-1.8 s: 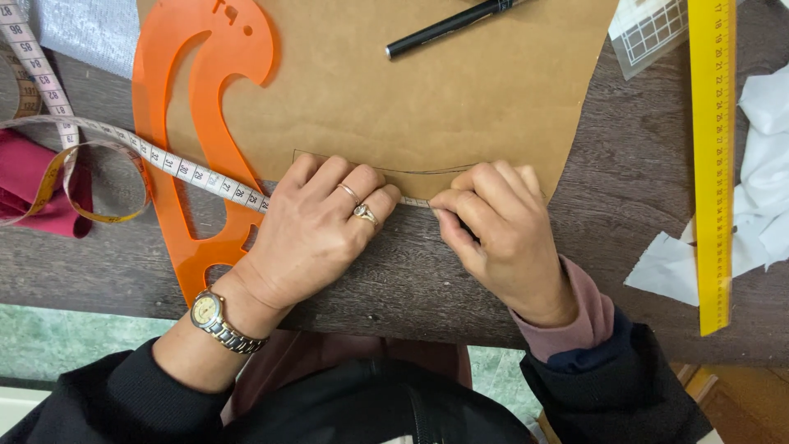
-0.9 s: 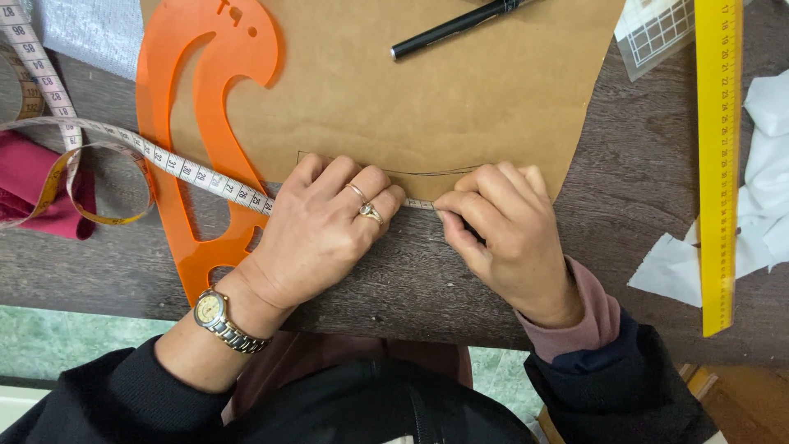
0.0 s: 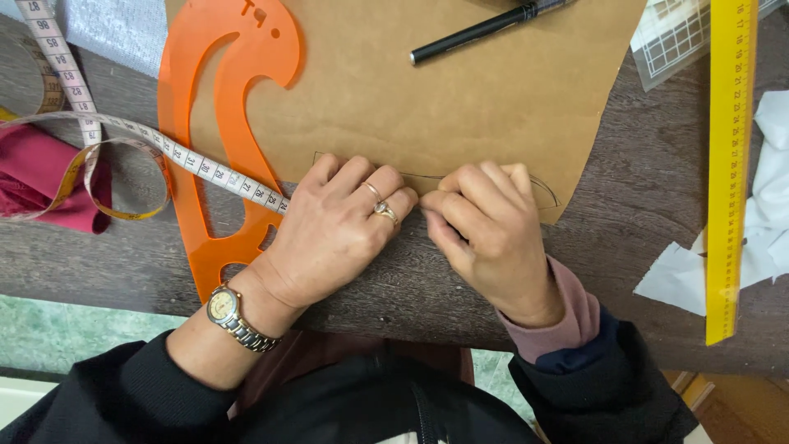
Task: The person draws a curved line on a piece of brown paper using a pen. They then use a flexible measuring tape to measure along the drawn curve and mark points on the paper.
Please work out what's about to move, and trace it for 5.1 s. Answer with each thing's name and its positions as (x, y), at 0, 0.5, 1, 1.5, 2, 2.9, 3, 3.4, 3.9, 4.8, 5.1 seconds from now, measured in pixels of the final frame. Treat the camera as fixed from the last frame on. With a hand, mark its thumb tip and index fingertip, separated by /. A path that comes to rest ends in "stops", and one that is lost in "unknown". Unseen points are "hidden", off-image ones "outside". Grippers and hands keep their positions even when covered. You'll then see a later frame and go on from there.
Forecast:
flexible measuring tape: (219, 174) (209, 155) (208, 150) (208, 153) (209, 153) (195, 152) (194, 154) (205, 150) stops
left hand: (402, 192)/(399, 201) (365, 198)/(378, 192) (366, 187)/(378, 186) (366, 191)/(377, 187) (368, 191)/(377, 184) (347, 194)/(349, 189) (339, 194)/(338, 190) (336, 182)/(346, 181) (330, 186)/(342, 181) stops
right hand: (425, 203)/(425, 204) (425, 203)/(421, 207) (426, 201)/(423, 208) (426, 203)/(422, 206) (425, 202)/(424, 206) (395, 195)/(392, 202) (394, 194)/(389, 199) (392, 195)/(386, 202) (392, 198)/(387, 201) (391, 195)/(387, 200) (382, 198)/(384, 197)

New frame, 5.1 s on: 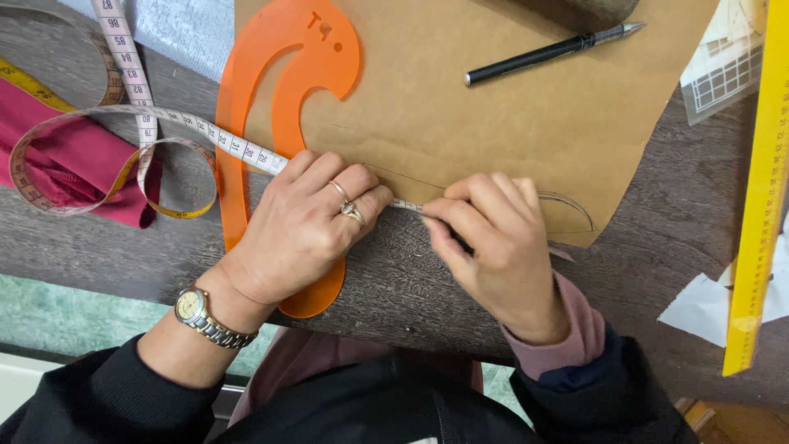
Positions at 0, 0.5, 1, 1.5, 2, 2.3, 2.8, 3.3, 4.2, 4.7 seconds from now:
flexible measuring tape: (264, 158) (262, 159) (244, 159) (244, 159) (246, 156) (246, 158) (245, 167) (273, 176) (246, 181) (268, 185)
black pen: (555, 51) (555, 51) (555, 51) (555, 51) (555, 51) (555, 51) (555, 51) (555, 51) (540, 56) (564, 171)
left hand: (377, 194)/(387, 187) (377, 198)/(387, 192) (345, 195)/(365, 188) (364, 205)/(381, 198) (379, 204)/(384, 193) (381, 203)/(383, 196) (360, 229)/(383, 204) (378, 258)/(387, 203) (390, 265)/(383, 217) (394, 261)/(387, 218)
right hand: (427, 213)/(429, 212) (409, 205)/(404, 209) (405, 205)/(402, 207) (405, 202)/(401, 207) (405, 205)/(402, 206) (406, 208)/(398, 204) (408, 217)/(395, 208) (397, 223)/(398, 204) (567, 89)/(553, 49) (517, 146)/(543, 145)

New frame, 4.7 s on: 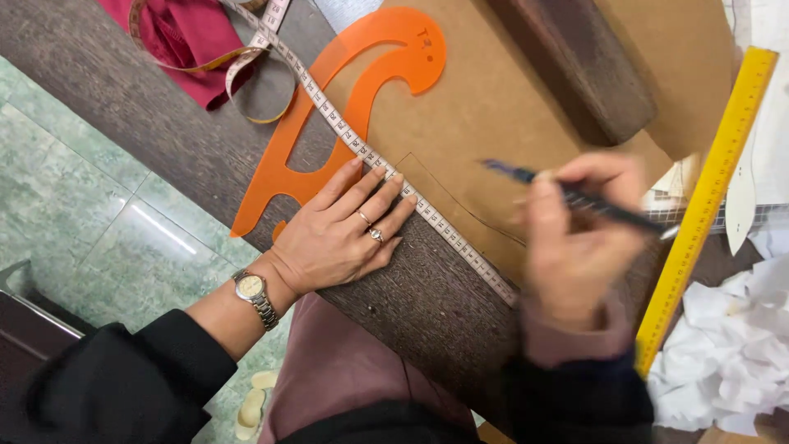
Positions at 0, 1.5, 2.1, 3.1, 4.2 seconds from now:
black pen: (577, 197) (480, 208) stops
right hand: (549, 174)/(566, 180) (446, 189)/(449, 188) stops

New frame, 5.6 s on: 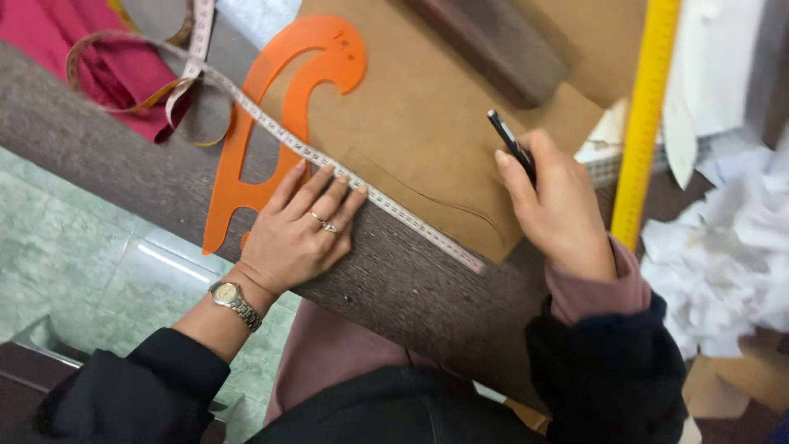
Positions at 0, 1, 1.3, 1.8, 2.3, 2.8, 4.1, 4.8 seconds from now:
flexible measuring tape: (279, 131) (285, 151) (284, 150) (308, 163) (319, 158) (327, 160) (340, 165) (337, 161)
left hand: (351, 225)/(362, 192) (343, 226)/(362, 208) (341, 220)/(360, 207) (458, 262)/(467, 256) (482, 261)/(482, 258) (496, 267)/(489, 264) (502, 267)/(495, 265) (502, 267)/(499, 264)
right hand: (501, 150)/(513, 151) (466, 285)/(470, 272) (473, 276)/(473, 273) (502, 269)/(492, 264) (508, 262)/(503, 262) stops

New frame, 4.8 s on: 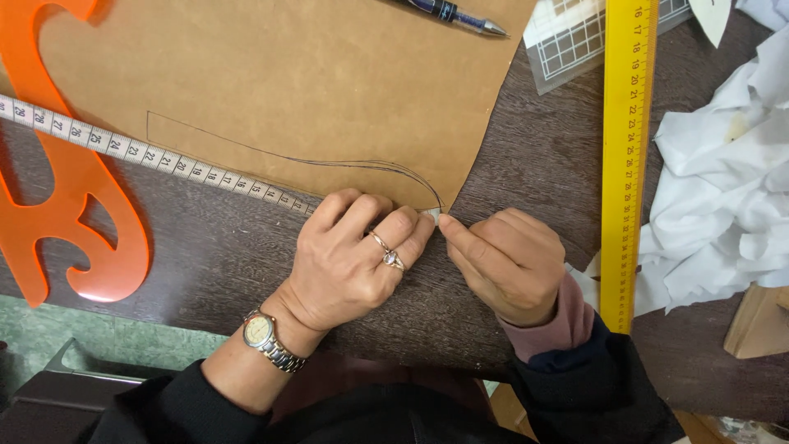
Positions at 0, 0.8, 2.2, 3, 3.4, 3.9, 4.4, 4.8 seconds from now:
left hand: (425, 231)/(429, 224) (425, 231)/(429, 224) (423, 227)/(428, 221) (413, 219)/(419, 211) (396, 220)/(407, 209) (395, 218)/(404, 208) (402, 221)/(404, 208) (402, 216)/(404, 206)

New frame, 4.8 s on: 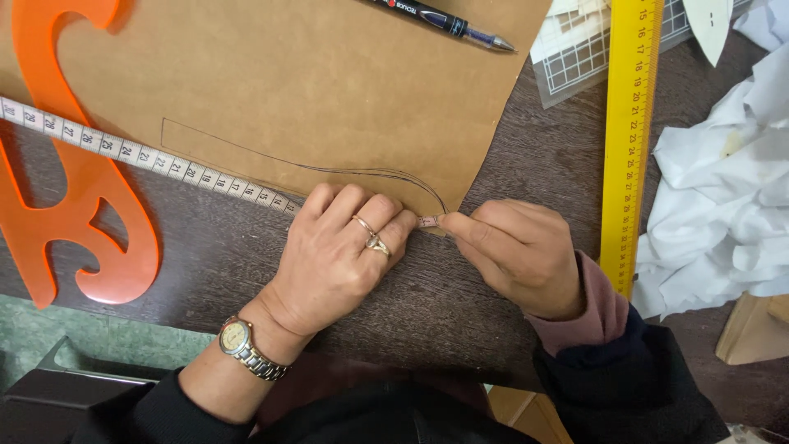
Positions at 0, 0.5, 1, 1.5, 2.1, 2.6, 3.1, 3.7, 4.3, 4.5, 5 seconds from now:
left hand: (411, 222)/(413, 212) (410, 219)/(412, 210) (407, 220)/(412, 209) (386, 231)/(394, 216) (378, 231)/(390, 212) (380, 223)/(390, 209) stops
right hand: (454, 225)/(439, 218) (440, 233)/(438, 219) (430, 221)/(430, 223) stops

